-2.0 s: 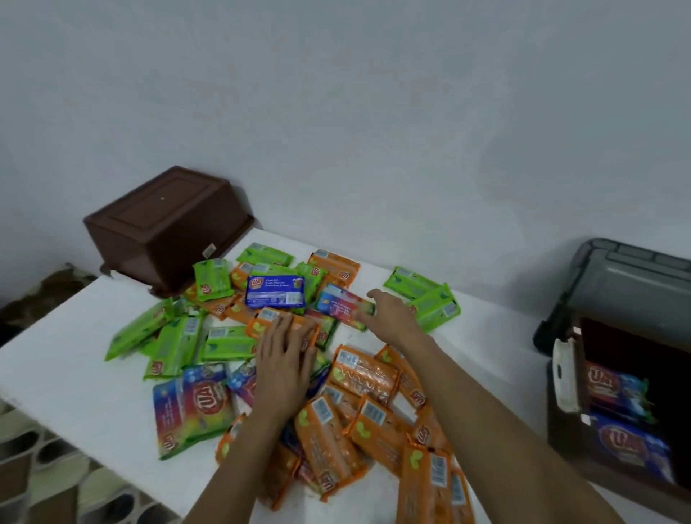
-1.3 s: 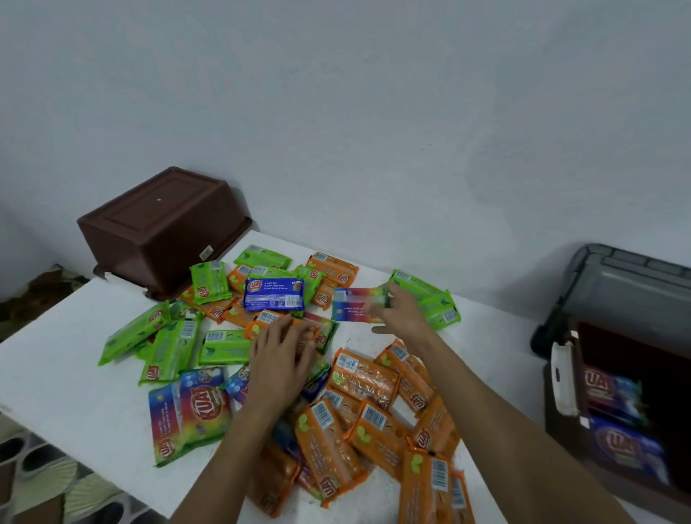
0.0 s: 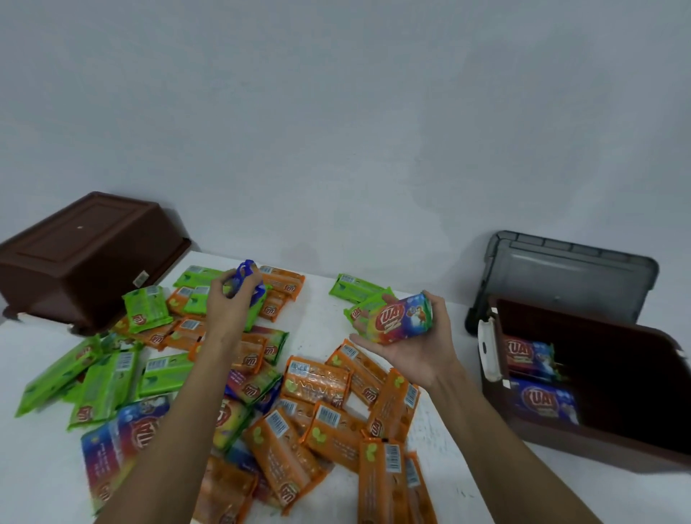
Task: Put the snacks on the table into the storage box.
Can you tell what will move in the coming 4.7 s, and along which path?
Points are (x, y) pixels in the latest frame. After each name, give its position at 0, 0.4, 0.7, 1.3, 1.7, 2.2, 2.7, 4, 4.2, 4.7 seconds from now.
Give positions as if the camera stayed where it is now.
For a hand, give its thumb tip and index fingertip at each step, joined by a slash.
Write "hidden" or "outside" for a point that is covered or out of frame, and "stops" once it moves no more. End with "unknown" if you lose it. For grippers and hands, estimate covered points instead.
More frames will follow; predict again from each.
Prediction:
rainbow snack packet: (395, 319) (427, 328) (471, 328) (589, 353) (539, 349) (529, 351) stops
blue snack packet: (244, 281) (306, 295) (356, 300) (498, 315) (502, 318) (500, 320) (539, 329) (550, 388) (531, 391) (532, 390)
left hand: (258, 274)/(242, 272) (290, 277)/(313, 281) (348, 287)/(358, 284) (499, 306)/(494, 298) (500, 308)/(488, 307) (498, 309)/(482, 305) (544, 312)/(531, 305) (507, 336)/(498, 321) stops
right hand: (414, 291)/(373, 297) (425, 304)/(402, 306) (477, 311)/(473, 320) (595, 347)/(589, 344) (550, 341)/(545, 344) (545, 340)/(559, 343) (560, 321)/(550, 311) (552, 389)/(553, 367) (538, 392)/(552, 372) (540, 392)/(553, 373)

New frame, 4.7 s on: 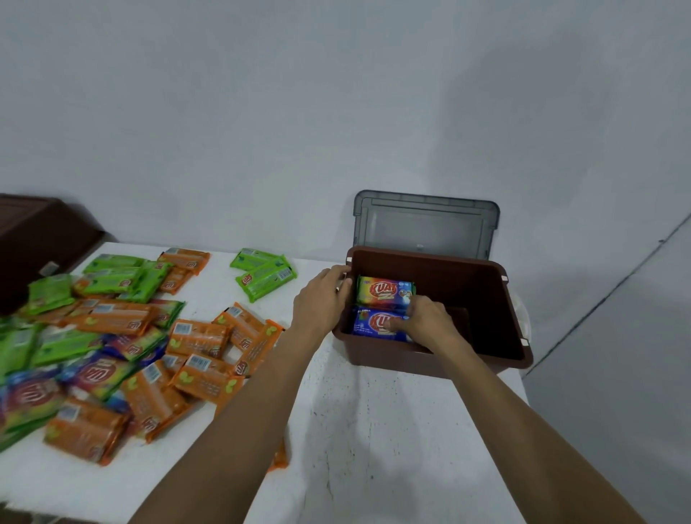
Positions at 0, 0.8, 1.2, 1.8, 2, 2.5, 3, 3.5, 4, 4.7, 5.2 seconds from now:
rainbow snack packet: (164, 312) (164, 312) (164, 312) (164, 312) (167, 308) (164, 307) (175, 303) (180, 296) (178, 284) (187, 298) (189, 308)
left hand: (347, 276)/(346, 267) (207, 308)/(217, 301) (119, 324)/(126, 308) (112, 336)/(117, 311) (112, 336)/(117, 311) (111, 334)/(116, 308) (111, 334)/(116, 307) (112, 335)/(115, 306) (127, 330)/(123, 300) (127, 335)/(128, 332) (146, 349)/(123, 332)
right hand: (385, 323)/(405, 308) (280, 276)/(291, 273) (174, 302)/(193, 292) (158, 318)/(174, 298) (159, 320)/(173, 302) (154, 319)/(165, 298) (181, 312)/(188, 287) (175, 307)/(195, 284) (170, 275)/(194, 264) (180, 274)/(194, 280) (178, 285)/(199, 288)

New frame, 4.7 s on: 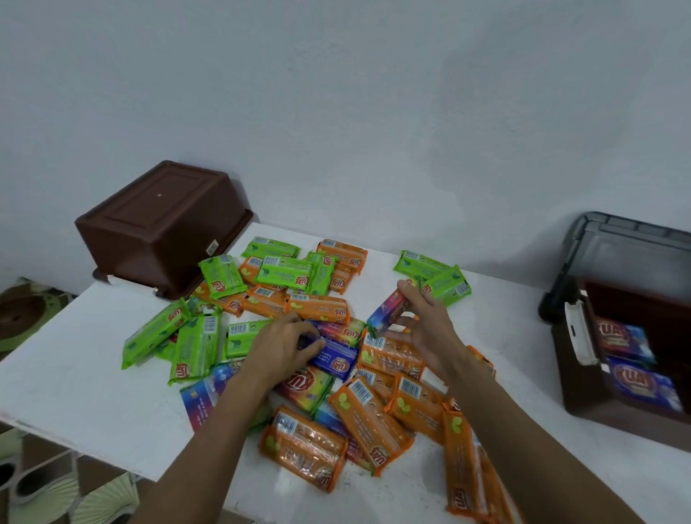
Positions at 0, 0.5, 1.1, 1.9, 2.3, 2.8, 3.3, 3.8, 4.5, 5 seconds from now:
rainbow snack packet: (390, 310) (392, 321) (394, 328) (474, 312) (585, 329) (678, 326) (618, 327) (627, 333) stops
blue snack packet: (333, 355) (336, 357) (333, 347) (366, 314) (455, 317) (559, 332) (565, 332) (568, 327) (638, 331) (640, 348)
left hand: (325, 341)/(316, 334) (343, 359)/(314, 335) (346, 346)/(317, 316) (378, 310)/(364, 304) (480, 314)/(457, 304) (599, 331)/(575, 322) (606, 332)/(576, 323) (610, 323)/(583, 315) (666, 284)/(686, 322) (626, 324)/(606, 312)
right hand: (398, 285)/(393, 290) (397, 298)/(396, 299) (398, 309)/(413, 297) (486, 311)/(479, 303) (583, 338)/(578, 307) outside/(689, 322) (635, 328)/(645, 338) (660, 324)/(682, 319) outside/(663, 327) outside

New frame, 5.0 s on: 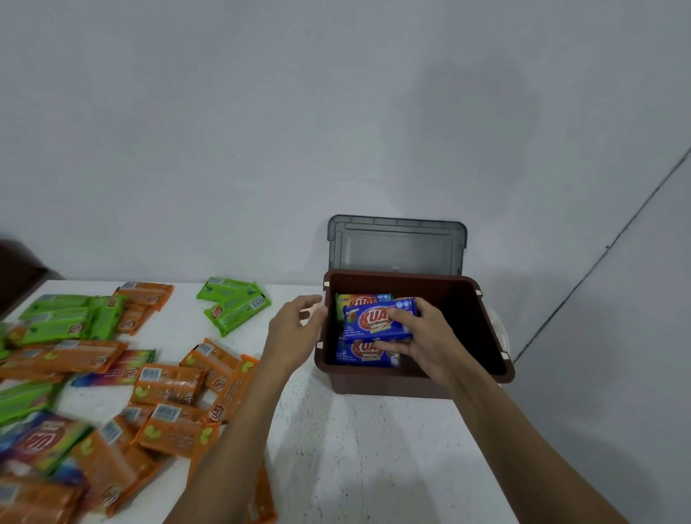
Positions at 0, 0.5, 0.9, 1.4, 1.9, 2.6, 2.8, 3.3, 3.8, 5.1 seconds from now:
blue snack packet: (380, 320) (365, 336) (367, 342) (366, 343) (372, 343) stops
green snack packet: (238, 309) (238, 309) (238, 309) (238, 309) (238, 309) (238, 309) (239, 301) (253, 304) (249, 303) (445, 304)
orange snack packet: (168, 385) (168, 385) (168, 385) (168, 385) (168, 385) (168, 385) (168, 385) (178, 384) (161, 377) (366, 295)
left hand: (324, 304)/(322, 297) (324, 320)/(322, 311) (324, 319)/(321, 310) (323, 319)/(321, 310) (227, 349)/(230, 339) (173, 371)/(173, 354) (171, 369)/(172, 353) (176, 374)/(174, 353) (170, 372)/(161, 365) (361, 285)/(358, 284)
right hand: (387, 310)/(393, 302) (371, 324)/(378, 319) (373, 334)/(393, 319) (374, 333)/(394, 314) (307, 305)/(315, 299) (200, 310)/(208, 296) (198, 316)/(216, 315) (247, 306)/(262, 283) (239, 310)/(254, 293) (449, 297)/(458, 300)

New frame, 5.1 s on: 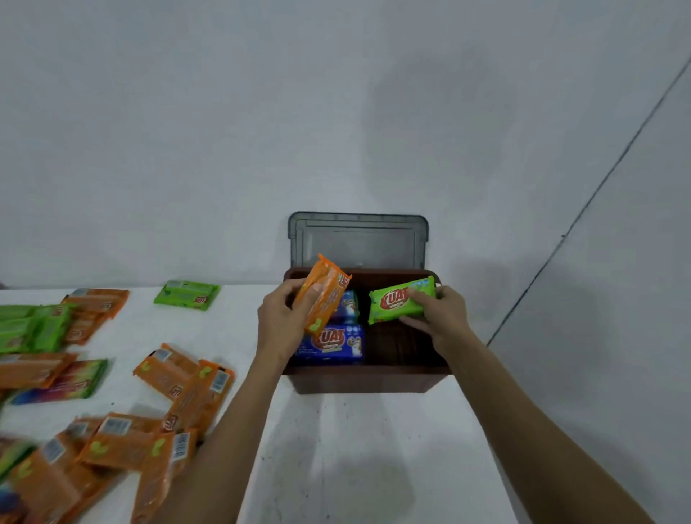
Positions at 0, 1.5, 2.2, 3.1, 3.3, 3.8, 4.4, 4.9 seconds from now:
green snack packet: (403, 299) (386, 322) stops
orange snack packet: (321, 294) (334, 310) (382, 299) (396, 340) (395, 351) stops
left hand: (316, 283)/(314, 282) (328, 298)/(326, 287) (316, 252)/(349, 271) (310, 294)/(300, 292) (311, 294)/(299, 290) (308, 295)/(298, 291) (282, 311)/(285, 305) (142, 386)/(155, 380)
right hand: (408, 291)/(416, 295) (366, 286)/(357, 281) (378, 281)/(363, 286) (396, 329)/(387, 326) (397, 342)/(387, 336) (394, 344)/(386, 335) (376, 315)/(371, 310) (216, 335)/(217, 328)

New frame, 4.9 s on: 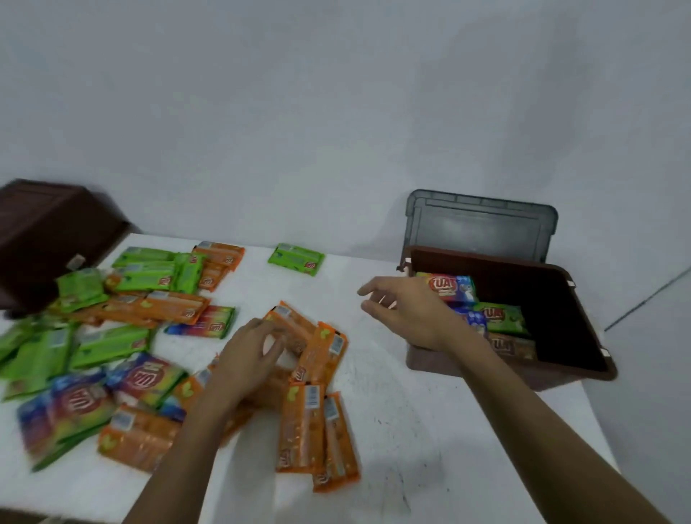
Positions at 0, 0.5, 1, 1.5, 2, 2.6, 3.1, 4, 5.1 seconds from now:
orange snack packet: (320, 355) (315, 360) (335, 342) (326, 319) (321, 303) (318, 311) (341, 288) (532, 316) (502, 347)
green snack packet: (296, 258) (296, 258) (296, 258) (296, 258) (301, 257) (287, 256) (277, 257) (425, 262) (425, 265)
left hand: (284, 337)/(285, 333) (252, 361)/(259, 354) (250, 360)/(259, 351) (270, 296)/(269, 289) (312, 263)/(296, 250) (299, 256)/(286, 243) (268, 245)/(282, 243) (431, 255)/(428, 245) (435, 259)/(428, 252)
right hand: (363, 301)/(358, 294) (299, 351)/(304, 342) (332, 332)/(337, 306) (323, 306)/(329, 290) (322, 295)/(331, 288) (320, 308)/(326, 293) (347, 281)/(351, 267) (538, 308)/(540, 300) (505, 345)/(503, 319)

